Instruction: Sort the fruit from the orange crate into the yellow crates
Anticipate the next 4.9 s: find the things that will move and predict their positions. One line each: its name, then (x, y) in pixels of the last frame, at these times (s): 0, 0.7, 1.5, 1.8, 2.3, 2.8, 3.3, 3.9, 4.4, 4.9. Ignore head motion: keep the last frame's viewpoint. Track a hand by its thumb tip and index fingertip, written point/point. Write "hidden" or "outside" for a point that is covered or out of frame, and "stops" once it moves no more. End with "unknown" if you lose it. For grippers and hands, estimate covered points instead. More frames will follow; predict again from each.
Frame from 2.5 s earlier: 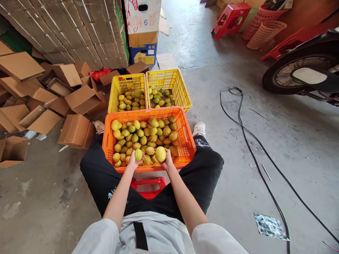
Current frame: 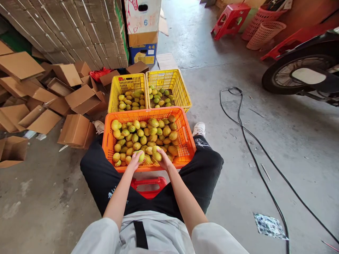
round yellow lemon: (157, 154) (156, 154) (156, 154) (157, 154) (158, 153) (158, 154) (159, 154) (136, 86) hidden hidden
small yellow-green lemon: (140, 157) (141, 157) (137, 154) (137, 153) (136, 154) (140, 154) (146, 155) (146, 156) (149, 134) (157, 107)
left hand: (143, 151)/(141, 152) (138, 150)/(143, 151) (134, 148)/(136, 149) (133, 147)/(137, 149) (139, 148)/(137, 150) (136, 147)/(139, 150) (149, 158)/(143, 154) (148, 158)/(143, 155) (149, 128)/(149, 130) unknown
right hand: (157, 149)/(157, 149) (158, 148)/(154, 148) (155, 148)/(155, 149) (159, 147)/(156, 148) (158, 147)/(158, 147) (160, 148)/(157, 149) (160, 147)/(158, 150) (154, 105)/(149, 104) (156, 160)/(157, 163) (157, 161)/(157, 163)

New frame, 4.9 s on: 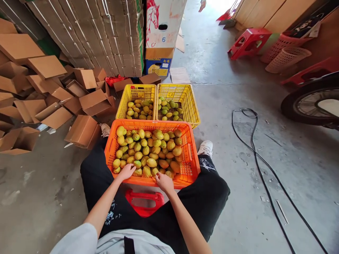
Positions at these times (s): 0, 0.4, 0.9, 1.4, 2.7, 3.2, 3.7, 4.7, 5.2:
large yellow lemon: (121, 131) (121, 131) (122, 130) (124, 134) (140, 169) (140, 168) (140, 169) (139, 167) (141, 140)
large greenish-yellow lemon: (175, 167) (175, 167) (175, 167) (175, 167) (175, 167) (175, 167) (175, 163) (180, 153) (170, 143)
right hand: (157, 175)/(157, 177) (158, 174)/(158, 177) (159, 176)/(159, 180) (159, 177)/(159, 180) (171, 168)/(172, 168) (170, 156)/(180, 150) (171, 156)/(173, 152) (182, 144)/(172, 146) (167, 137)/(167, 136)

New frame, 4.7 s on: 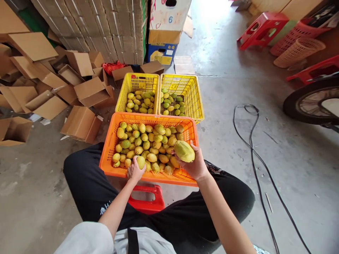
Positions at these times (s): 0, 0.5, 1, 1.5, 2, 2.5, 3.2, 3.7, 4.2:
large yellow lemon: (140, 162) (144, 137) (138, 129) (143, 136) (141, 140) stops
large greenish-yellow lemon: (184, 151) (176, 141) (170, 133) (168, 136) (164, 137) stops
left hand: (144, 166)/(138, 158) (142, 132)/(142, 129) (141, 127)/(141, 126) (142, 129)/(144, 130) (143, 131)/(145, 135) (143, 133)/(147, 138) (146, 132)/(145, 134) (140, 132)/(146, 135) (145, 133)/(145, 135)
right hand: (189, 143)/(177, 145) (173, 136)/(172, 133) (170, 128)/(169, 129) (169, 129)/(165, 131) (165, 131)/(162, 134) (164, 133)/(162, 135) (165, 131)/(161, 132) (165, 132)/(162, 135) (164, 131)/(161, 132)

